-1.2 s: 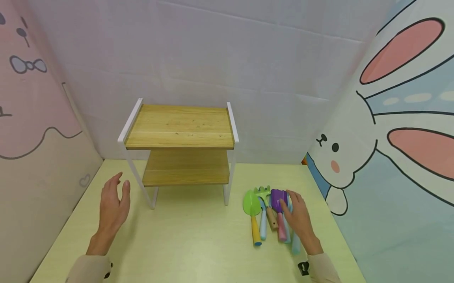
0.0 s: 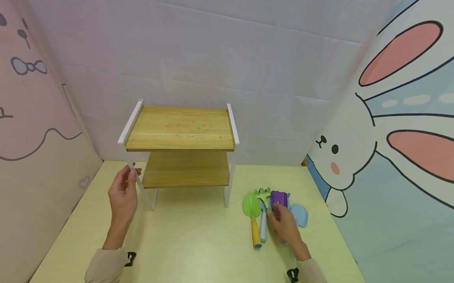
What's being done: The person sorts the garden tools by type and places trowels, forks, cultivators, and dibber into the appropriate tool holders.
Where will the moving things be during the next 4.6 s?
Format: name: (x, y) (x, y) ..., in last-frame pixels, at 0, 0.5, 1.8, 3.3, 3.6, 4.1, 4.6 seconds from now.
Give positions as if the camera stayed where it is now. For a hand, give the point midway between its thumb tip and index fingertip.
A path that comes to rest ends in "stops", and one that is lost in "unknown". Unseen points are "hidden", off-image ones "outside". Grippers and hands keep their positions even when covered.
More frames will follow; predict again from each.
green hand rake with wooden handle: (267, 207) (267, 208) (266, 206) (265, 187) (265, 185) (263, 184) (253, 180)
right hand: (269, 209) (268, 214) (267, 213) (267, 195) (265, 194) (264, 194) (255, 192)

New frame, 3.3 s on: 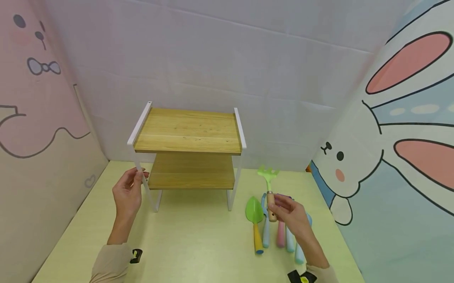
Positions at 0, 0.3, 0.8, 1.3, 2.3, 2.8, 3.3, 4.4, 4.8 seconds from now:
green hand rake with wooden handle: (270, 193) (269, 190) (267, 189) (258, 186) (230, 164) (221, 152) (212, 142) (187, 127) (176, 125)
right hand: (271, 200) (269, 199) (268, 200) (259, 198) (232, 176) (221, 163) (212, 152) (184, 135) (173, 132)

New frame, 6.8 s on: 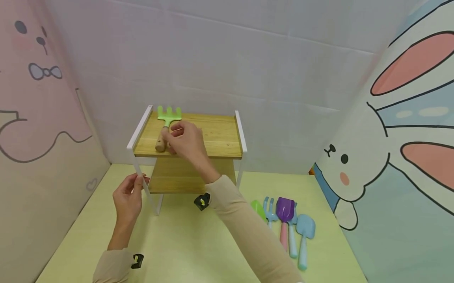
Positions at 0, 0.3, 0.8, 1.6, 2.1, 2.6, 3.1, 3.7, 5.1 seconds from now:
right hand: (165, 132) (167, 135) (171, 142) (183, 160) (194, 170) (205, 180) (215, 190) (228, 202) (256, 221)

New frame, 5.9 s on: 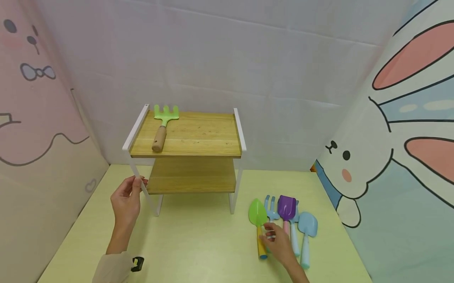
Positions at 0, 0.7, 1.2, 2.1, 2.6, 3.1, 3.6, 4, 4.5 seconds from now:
green trowel with yellow handle: (259, 227) (258, 227) (257, 226) (256, 227) (259, 224) (263, 215) (265, 210) (262, 209) (252, 211)
right hand: (260, 232) (256, 235) (255, 236) (256, 235) (259, 233) (263, 226) (264, 220) (262, 219) (255, 223)

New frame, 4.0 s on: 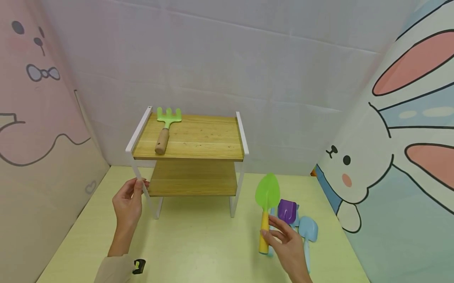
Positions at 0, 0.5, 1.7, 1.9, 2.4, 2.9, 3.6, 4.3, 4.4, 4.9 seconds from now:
green trowel with yellow handle: (266, 211) (258, 213) (221, 213) (218, 209) (209, 200) (203, 191) (193, 179) (183, 174) (181, 173) (176, 171)
right hand: (263, 223) (256, 226) (222, 226) (218, 222) (208, 211) (202, 200) (191, 186) (180, 179) (179, 179) (174, 176)

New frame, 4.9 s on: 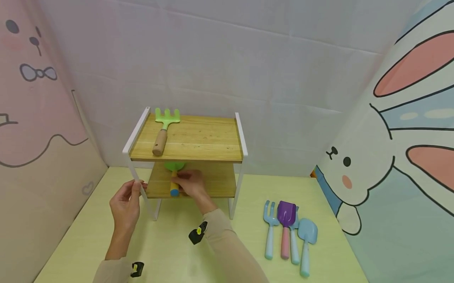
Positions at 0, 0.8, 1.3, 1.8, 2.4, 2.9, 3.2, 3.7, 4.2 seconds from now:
right hand: (172, 177) (168, 176) (169, 175) (175, 176) (182, 180) (186, 187) (188, 193) (198, 203) (210, 210)

